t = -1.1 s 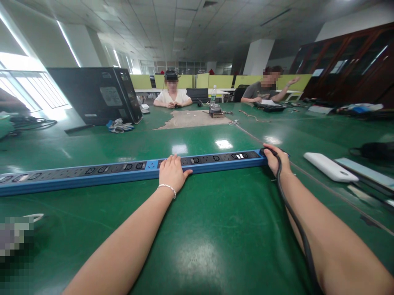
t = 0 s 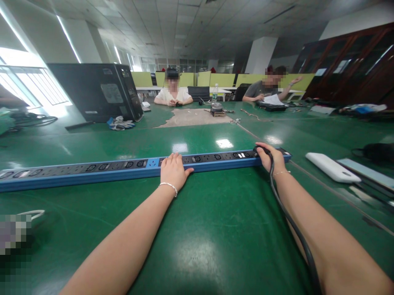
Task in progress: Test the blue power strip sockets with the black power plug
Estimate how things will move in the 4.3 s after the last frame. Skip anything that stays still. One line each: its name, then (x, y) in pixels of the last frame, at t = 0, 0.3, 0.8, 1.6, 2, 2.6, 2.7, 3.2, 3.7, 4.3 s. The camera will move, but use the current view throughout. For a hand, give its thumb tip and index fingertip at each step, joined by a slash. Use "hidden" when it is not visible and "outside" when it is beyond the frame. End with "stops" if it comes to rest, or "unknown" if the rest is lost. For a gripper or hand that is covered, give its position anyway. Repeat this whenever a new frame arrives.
black power plug with cord: (258, 149) (258, 150) (257, 151) (228, 152) (228, 145) (185, 153) (183, 154) (184, 153) (184, 154) (188, 161)
left hand: (192, 168)/(181, 155) (192, 168)/(181, 155) (192, 168)/(181, 155) (192, 168)/(181, 155) (191, 169)/(181, 156) (184, 163)/(179, 154) (182, 161)/(179, 154) (184, 161)/(181, 152) (184, 163)/(181, 152) (184, 163)/(191, 152)
right hand: (258, 149)/(256, 145) (258, 149)/(255, 145) (260, 148)/(256, 144) (227, 153)/(223, 149) (228, 144)/(224, 141) (184, 152)/(182, 148) (182, 153)/(180, 149) (184, 152)/(182, 149) (183, 153)/(181, 149) (185, 163)/(184, 154)

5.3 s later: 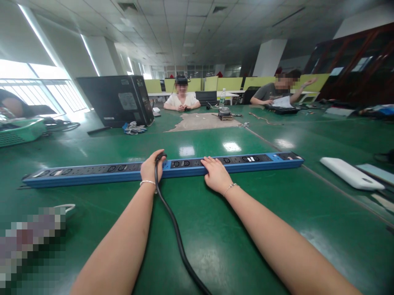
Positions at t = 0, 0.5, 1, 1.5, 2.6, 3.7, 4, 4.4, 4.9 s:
black power plug with cord: (162, 157) (163, 165) (157, 157) (128, 162) (122, 160) (163, 165) (163, 166) (162, 153) (195, 157)
left hand: (164, 156)/(163, 150) (167, 165)/(169, 159) (157, 160)/(157, 154) (128, 165)/(127, 158) (124, 164)/(121, 157) (165, 165)/(168, 159) (166, 167)/(168, 161) (164, 157)/(163, 150) (196, 160)/(198, 153)

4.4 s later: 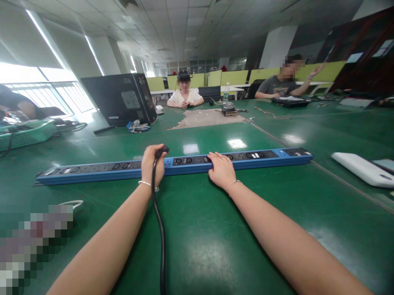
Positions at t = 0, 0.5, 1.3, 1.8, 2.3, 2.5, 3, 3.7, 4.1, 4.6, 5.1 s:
black power plug with cord: (164, 150) (197, 154) (199, 159) (197, 160) (219, 139) (242, 147) (242, 151) (241, 155) (275, 146) (275, 150) (295, 140)
left hand: (166, 154)/(165, 147) (198, 157)/(200, 150) (199, 164)/(201, 153) (198, 166)/(193, 154) (203, 168)/(196, 157) stops
right hand: (213, 168)/(207, 156) (212, 168)/(207, 156) (207, 166)/(203, 152) (200, 161)/(194, 154) (222, 144)/(219, 135) (244, 148)/(240, 142) (245, 154)/(240, 146) (242, 158)/(238, 151) (279, 146)/(277, 140) (277, 151)/(273, 146) (297, 147)/(292, 141)

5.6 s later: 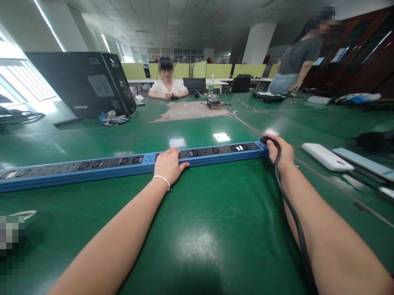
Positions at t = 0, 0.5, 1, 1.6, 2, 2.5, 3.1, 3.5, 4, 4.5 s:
black power plug with cord: (265, 140) (264, 143) (258, 141) (257, 142) (255, 143) (228, 144) (225, 147) (204, 145) (181, 149) (179, 154)
right hand: (268, 143)/(265, 137) (269, 143)/(266, 138) (262, 142)/(259, 137) (259, 144)/(256, 138) (258, 145)/(257, 139) (231, 145)/(229, 140) (227, 150)/(225, 143) (208, 146)/(206, 140) (181, 149)/(179, 145) (181, 153)/(180, 147)

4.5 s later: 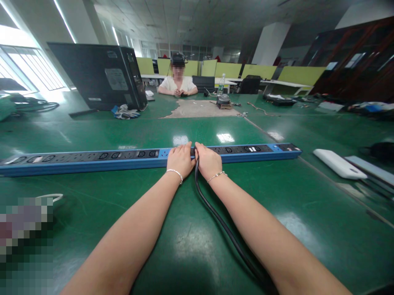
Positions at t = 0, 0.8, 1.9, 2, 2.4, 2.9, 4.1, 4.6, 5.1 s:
black power plug with cord: (195, 151) (199, 149) (163, 151) (164, 150) (152, 142) (125, 151) (133, 148) (161, 149) (164, 150)
left hand: (195, 156)/(191, 142) (197, 152)/(199, 145) (167, 155)/(167, 148) (167, 155)/(166, 148) (158, 145)/(154, 139) (128, 153)/(129, 147) (137, 150)/(135, 142) (164, 151)/(165, 144) (168, 154)/(167, 148)
right hand: (197, 150)/(195, 144) (207, 162)/(201, 147) (205, 164)/(199, 151) (205, 163)/(199, 151) (206, 163)/(199, 151) (206, 163)/(199, 151) (205, 163)/(198, 151) (205, 163)/(198, 151) (211, 160)/(208, 147)

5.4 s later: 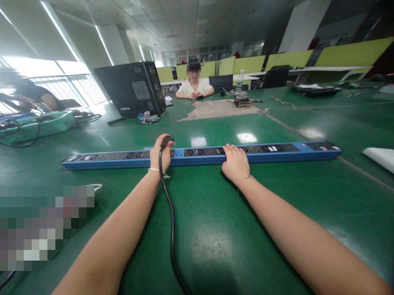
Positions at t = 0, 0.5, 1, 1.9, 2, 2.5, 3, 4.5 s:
black power plug with cord: (167, 139) (209, 146) (212, 150) (249, 129) (259, 134) (259, 143) (257, 146) (292, 145)
left hand: (173, 144)/(171, 138) (214, 148)/(211, 142) (215, 151)/(212, 146) (218, 160)/(208, 146) stops
right hand: (227, 159)/(224, 147) (227, 158)/(223, 147) (227, 159)/(224, 148) (250, 129)/(250, 124) (262, 133)/(261, 130) (261, 142)/(257, 138) (256, 148)/(253, 143) (293, 145)/(289, 140)

